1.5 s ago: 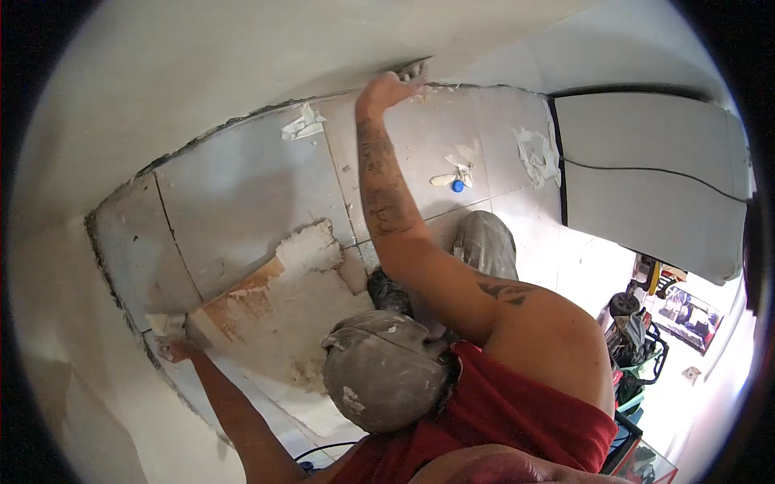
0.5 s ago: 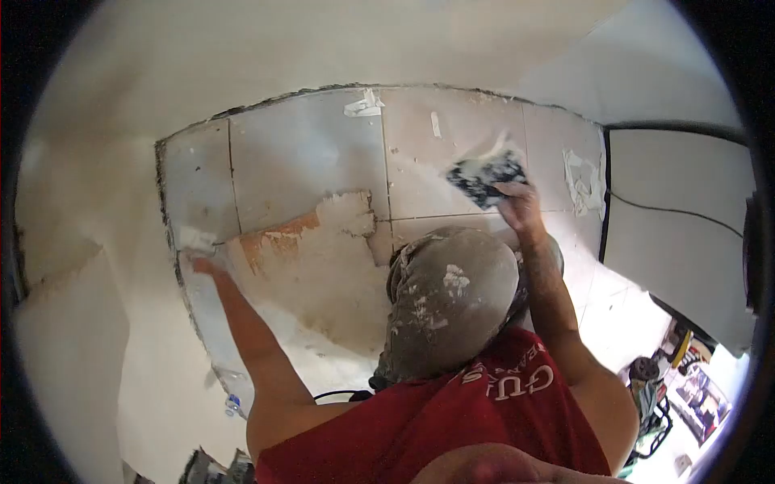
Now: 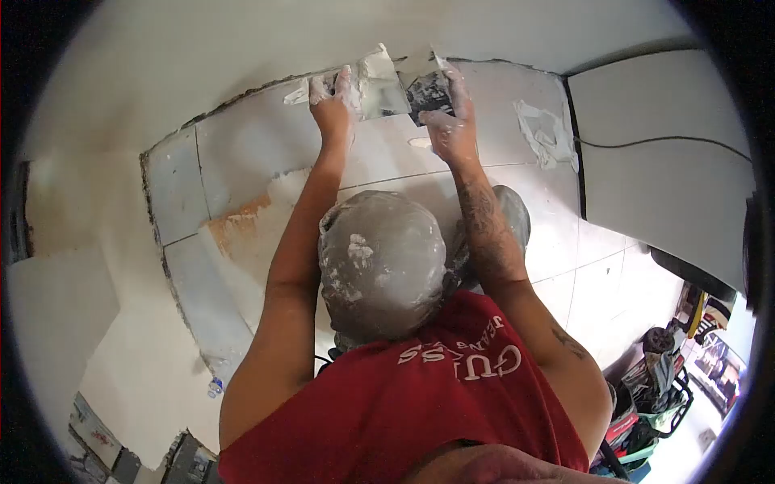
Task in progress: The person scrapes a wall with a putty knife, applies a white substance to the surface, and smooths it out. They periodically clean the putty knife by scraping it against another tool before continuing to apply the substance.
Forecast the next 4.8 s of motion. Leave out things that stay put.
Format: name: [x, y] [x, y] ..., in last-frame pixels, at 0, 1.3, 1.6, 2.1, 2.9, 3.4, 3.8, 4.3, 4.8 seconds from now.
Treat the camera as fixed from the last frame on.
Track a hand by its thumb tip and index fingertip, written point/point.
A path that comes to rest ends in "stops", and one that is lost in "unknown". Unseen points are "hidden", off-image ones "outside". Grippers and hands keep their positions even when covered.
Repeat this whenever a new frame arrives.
dark rectangular steel scraper: [429, 92] [389, 131] [462, 124] [453, 113] [446, 156] [500, 122] [449, 121] [413, 152] [487, 145]
wide putty knife with orange handle: [369, 90] [363, 94] [385, 89] [408, 114] [405, 116] [416, 123] [404, 123] [383, 141] [383, 97]
left hand: [346, 72]/[342, 74] [352, 81]/[349, 78] [359, 71]/[366, 72] [393, 95]/[397, 94] [392, 83]/[394, 79] [423, 93]/[408, 81] [418, 95]/[401, 79] [393, 116]/[377, 122] [371, 74]/[374, 86]
right hand: [429, 116]/[437, 66] [411, 149]/[376, 132] [472, 146]/[465, 113] [454, 138]/[449, 93] [462, 150]/[448, 131] [507, 138]/[498, 109] [466, 146]/[447, 117] [424, 166]/[402, 146] [489, 151]/[488, 128]

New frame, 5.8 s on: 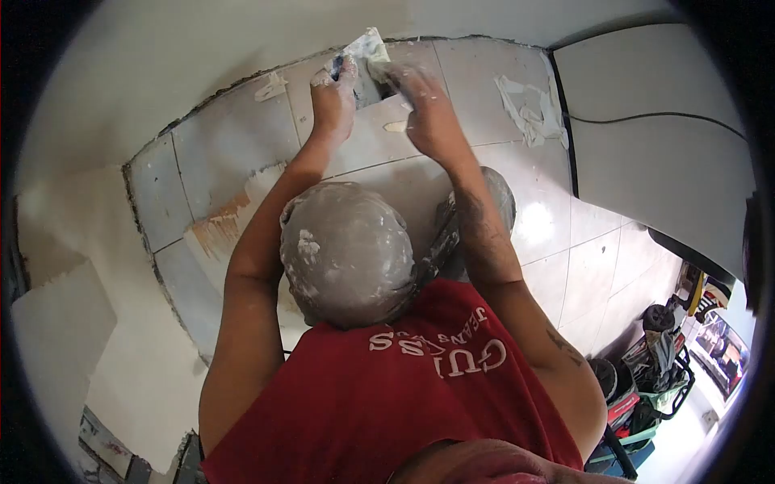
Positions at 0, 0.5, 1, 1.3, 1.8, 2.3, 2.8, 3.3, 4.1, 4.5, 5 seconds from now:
dark rectangular steel scraper: [387, 76] [440, 110] [427, 110] [373, 85] [390, 145] [388, 116] [327, 101] [341, 74] [396, 14] [398, 19] [363, 0]
wide putty knife with orange handle: [363, 65] [354, 68] [340, 65] [353, 60] [290, 74] [304, 185] [352, 177] [291, 167] [194, 209] stops
left hand: [351, 60]/[354, 58] [335, 58]/[343, 54] [318, 53]/[328, 53] [336, 57]/[346, 59] [269, 75]/[277, 75] [300, 172]/[295, 162] [363, 136]/[363, 132] [279, 157]/[278, 148] [183, 213]/[177, 216] stops
right hand: [416, 108]/[392, 72] [455, 124]/[431, 90] [428, 129]/[418, 96] [402, 113]/[373, 75] [405, 164]/[383, 126] [402, 123]/[391, 96] [340, 104]/[323, 89] [353, 79]/[345, 63] [391, 21]/[408, 5] [394, 17]/[413, 8] [346, 11]/outside

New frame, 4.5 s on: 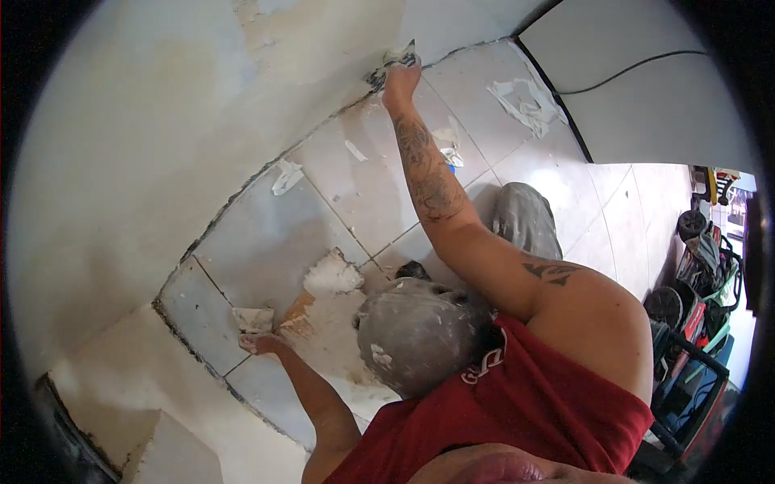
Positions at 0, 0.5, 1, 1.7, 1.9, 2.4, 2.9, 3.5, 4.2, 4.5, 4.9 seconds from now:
dark rectangular steel scraper: [392, 65] [359, 58] [233, 128] [388, 69] [373, 59] [227, 138] [367, 177] [448, 143] [433, 144] [405, 160] [419, 226]
wide putty knife with orange handle: [253, 323] [255, 322] [254, 322] [255, 321] [255, 321] [255, 320] [272, 272] [357, 177] [378, 178] [383, 179] [290, 199]
left hand: [241, 334]/[238, 335] [244, 332]/[240, 335] [245, 331]/[241, 335] [246, 328]/[240, 333] [245, 331]/[241, 334] [245, 332]/[243, 332] [264, 284]/[249, 283] [341, 188]/[324, 170] [365, 190]/[363, 180] [363, 173]/[357, 166] [275, 211]/[278, 208]
right hand: [389, 65]/[401, 49] [346, 75]/[369, 51] [243, 154]/[250, 105] [384, 68]/[399, 54] [360, 70]/[388, 52] [226, 168]/[240, 117] [376, 184]/[360, 159] [461, 172]/[450, 101] [457, 157]/[425, 133] [433, 165]/[393, 150] [443, 220]/[399, 220]

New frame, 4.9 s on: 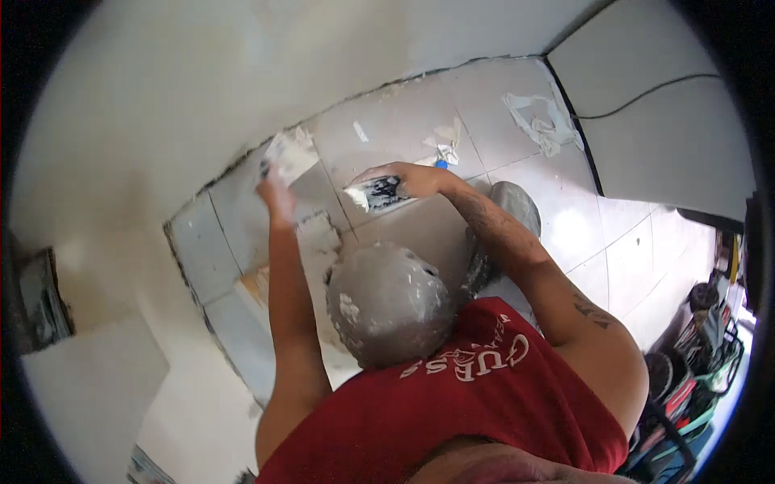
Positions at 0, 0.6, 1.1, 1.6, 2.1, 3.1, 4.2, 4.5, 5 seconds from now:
dark rectangular steel scraper: [377, 192] [402, 50] [364, 37] [219, 90] [375, 95] [398, 36] [400, 69] [377, 51] [220, 115]
wide putty knife with orange handle: [289, 155] [231, 295] stops
left hand: [274, 162]/[278, 160] [223, 300]/[214, 303] [229, 307]/[223, 309] stops
right hand: [402, 193]/[360, 183] [399, 47]/[414, 34] [340, 51]/[373, 28] [214, 114]/[230, 73] [374, 98]/[379, 82] [393, 30]/[415, 24] [395, 63]/[411, 49] [365, 60]/[391, 48] [218, 136]/[219, 100]

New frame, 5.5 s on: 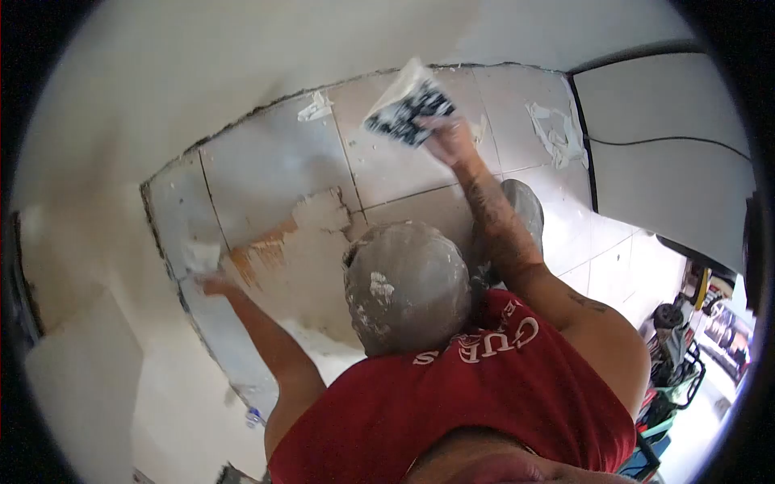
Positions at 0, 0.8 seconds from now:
dark rectangular steel scraper: [409, 109] [396, 129]
wide putty knife with orange handle: [202, 260] [350, 126]
left hand: [212, 260]/[192, 271] [348, 131]/[337, 115]
right hand: [422, 122]/[414, 95] [416, 141]/[388, 122]

